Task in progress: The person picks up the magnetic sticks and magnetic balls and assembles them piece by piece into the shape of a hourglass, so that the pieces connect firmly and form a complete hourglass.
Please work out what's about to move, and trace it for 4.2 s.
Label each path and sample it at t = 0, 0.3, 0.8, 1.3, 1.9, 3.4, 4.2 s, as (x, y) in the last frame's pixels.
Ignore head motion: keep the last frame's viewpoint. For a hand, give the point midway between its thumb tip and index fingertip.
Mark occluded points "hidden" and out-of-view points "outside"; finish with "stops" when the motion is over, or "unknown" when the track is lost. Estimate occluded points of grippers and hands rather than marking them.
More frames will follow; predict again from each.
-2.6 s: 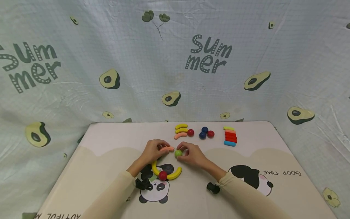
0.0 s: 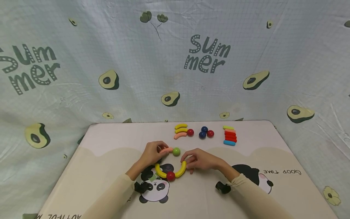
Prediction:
ring assembly of curved magnetic sticks and balls: (169, 167) (170, 166) (172, 166) (174, 164) (176, 164) stops
right hand: (181, 165) (182, 164) (183, 159) (183, 154) (182, 153) (180, 152) (182, 160)

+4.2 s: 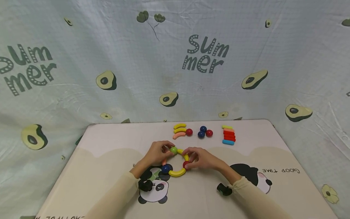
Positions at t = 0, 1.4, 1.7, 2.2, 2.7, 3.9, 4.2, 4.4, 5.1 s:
ring assembly of curved magnetic sticks and balls: (177, 162) (183, 160) (184, 160) stops
right hand: (181, 161) (189, 152) (193, 150) (214, 144) (225, 142) (223, 144) (223, 144) (222, 144) (219, 142)

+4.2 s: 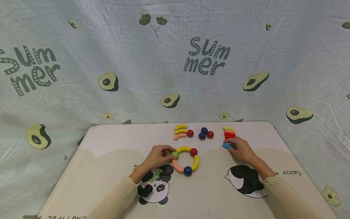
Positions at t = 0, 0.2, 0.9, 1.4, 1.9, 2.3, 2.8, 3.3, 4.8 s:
light blue straight magnetic stick: (227, 146) (227, 146) (223, 144) (216, 144) (205, 142) (198, 143) (197, 145) (196, 144) (196, 138)
right hand: (224, 146) (223, 147) (220, 144) (213, 143) (202, 141) (196, 143) (194, 144) (193, 144) (193, 139)

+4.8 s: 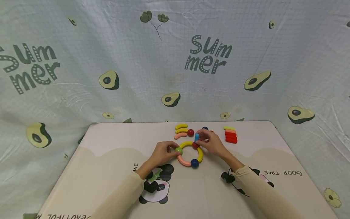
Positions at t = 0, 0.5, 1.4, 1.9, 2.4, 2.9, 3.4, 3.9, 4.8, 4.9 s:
red straight magnetic stick: (231, 141) (231, 141) (231, 141) (231, 140) (231, 141) (230, 143) (229, 144) (223, 146) (206, 150) (203, 151)
right hand: (193, 139) (196, 139) (227, 139) (229, 140) (228, 142) (226, 144) (226, 146) (220, 147) (204, 149) (201, 150)

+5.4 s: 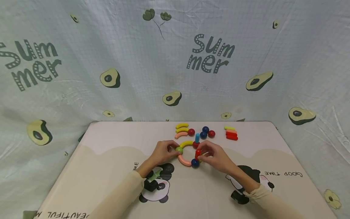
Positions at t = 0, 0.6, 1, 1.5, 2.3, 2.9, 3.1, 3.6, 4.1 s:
ring assembly of curved magnetic sticks and balls: (190, 154) (191, 154) (191, 154) (190, 155) (194, 157) stops
green magnetic ball: (179, 150) (180, 151) (179, 150) (179, 153) (189, 165) (188, 165) (188, 165) (198, 168) (200, 169)
light blue straight magnetic stick: (197, 137) (197, 137) (197, 137) (195, 139) (188, 140) (188, 141) (187, 140) (184, 147) (182, 150)
red straight magnetic stick: (198, 155) (197, 157) (197, 157) (197, 157) (207, 150) (207, 150) (207, 150) (205, 143) (202, 143)
left hand: (178, 150) (178, 150) (178, 150) (177, 153) (184, 163) (185, 145) (185, 145) (182, 151) (181, 154)
right hand: (195, 153) (194, 156) (193, 157) (194, 159) (203, 153) (204, 156) (204, 155) (203, 148) (201, 148)

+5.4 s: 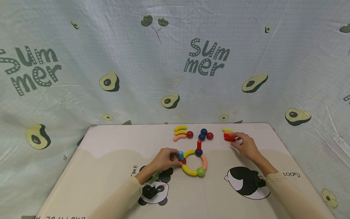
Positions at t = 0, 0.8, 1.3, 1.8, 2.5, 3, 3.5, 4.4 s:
red straight magnetic stick: (230, 139) (228, 140) (226, 143) (224, 145) (218, 149) (210, 156) (204, 163) (202, 164)
right hand: (228, 140) (225, 140) (222, 143) (221, 146) (214, 150) (207, 156) (201, 162) (200, 163)

